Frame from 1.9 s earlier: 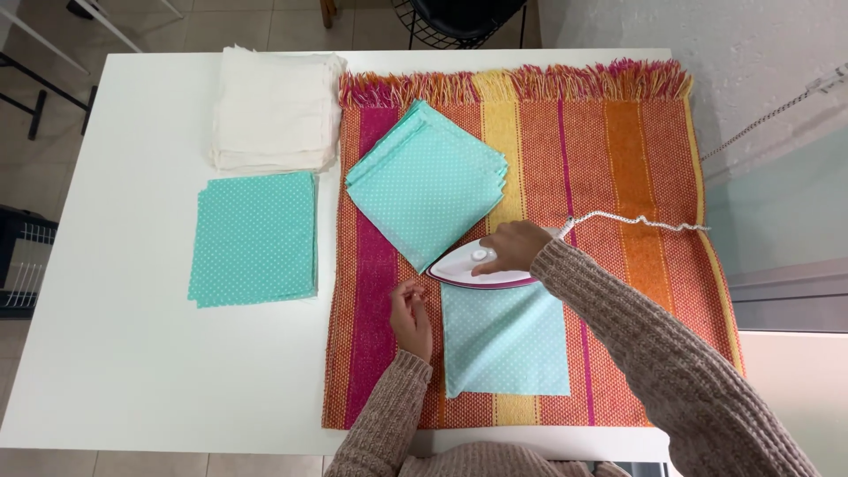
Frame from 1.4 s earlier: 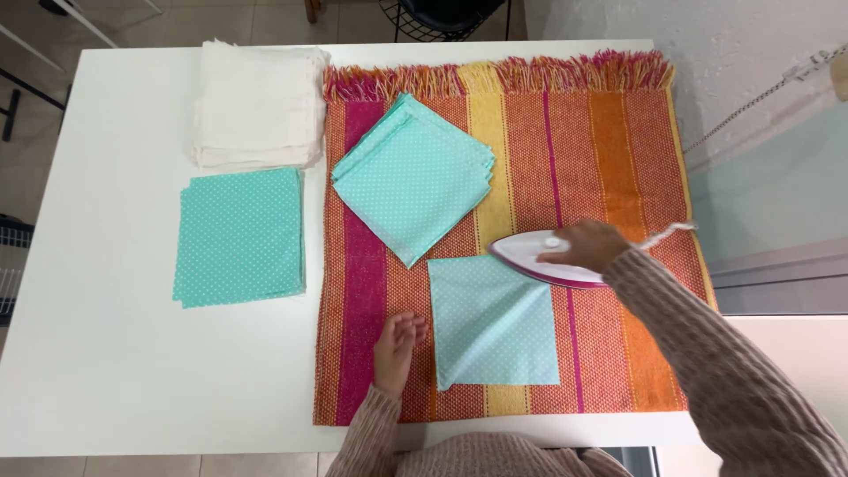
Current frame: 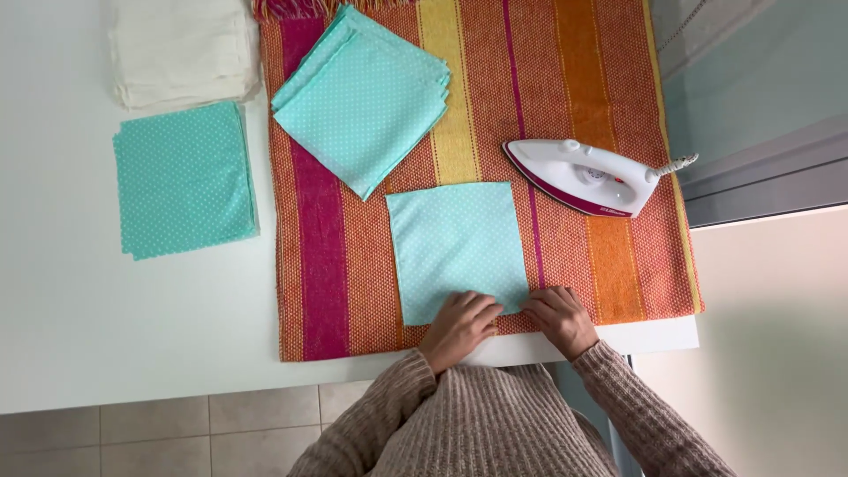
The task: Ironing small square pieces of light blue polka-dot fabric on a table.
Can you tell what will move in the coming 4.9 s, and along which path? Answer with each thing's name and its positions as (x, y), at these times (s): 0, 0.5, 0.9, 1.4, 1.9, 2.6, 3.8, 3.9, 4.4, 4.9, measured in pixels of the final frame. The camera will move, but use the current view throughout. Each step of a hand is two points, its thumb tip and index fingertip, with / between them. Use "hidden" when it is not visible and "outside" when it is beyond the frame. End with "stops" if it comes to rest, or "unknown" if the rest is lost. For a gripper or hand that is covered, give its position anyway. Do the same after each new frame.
white and magenta iron: (583, 176) (583, 176) (583, 176) (583, 176) (574, 179) (612, 310) (574, 314) (574, 313) (559, 312) (529, 317)
left hand: (500, 323)/(498, 307) (507, 310)/(511, 307) (499, 307)/(517, 308) (500, 305)/(521, 307) (502, 305)/(521, 303) (502, 304)/(519, 303) (429, 321)/(428, 314) (420, 322)/(417, 316) (409, 320)/(404, 321) (406, 320)/(398, 322)
right hand: (526, 307)/(526, 305) (524, 307)/(528, 300) (527, 309)/(529, 300) (531, 298)/(529, 286) (552, 167)/(575, 156) (603, 326)/(622, 308) (559, 331)/(580, 311) (558, 330)/(579, 311) (543, 331)/(563, 310) (511, 335)/(531, 314)

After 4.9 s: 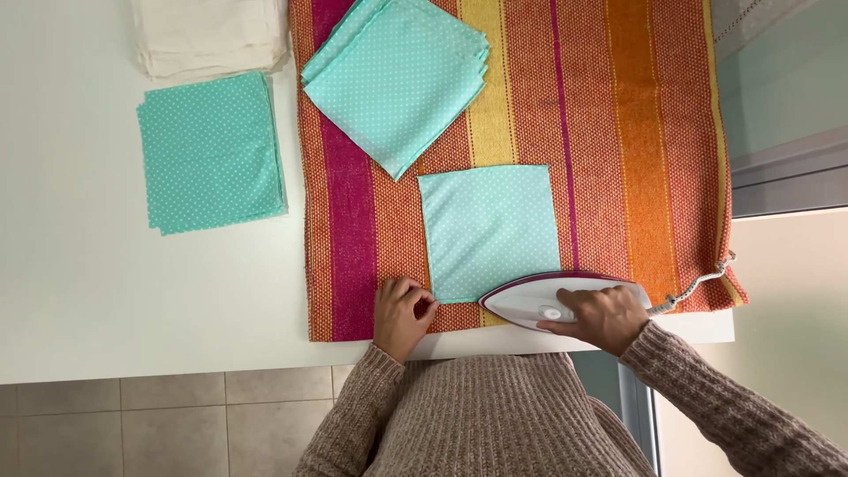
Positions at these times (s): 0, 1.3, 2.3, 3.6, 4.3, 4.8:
white and magenta iron: (563, 303) (488, 296) (468, 286) stops
left hand: (434, 300)/(427, 302) (359, 264)/(365, 256) (346, 260)/(353, 253) stops
right hand: (545, 322)/(566, 301) (469, 316)/(490, 296) (446, 302)/(473, 284) (460, 311)/(459, 280) (461, 313)/(463, 285) (462, 314)/(465, 290)

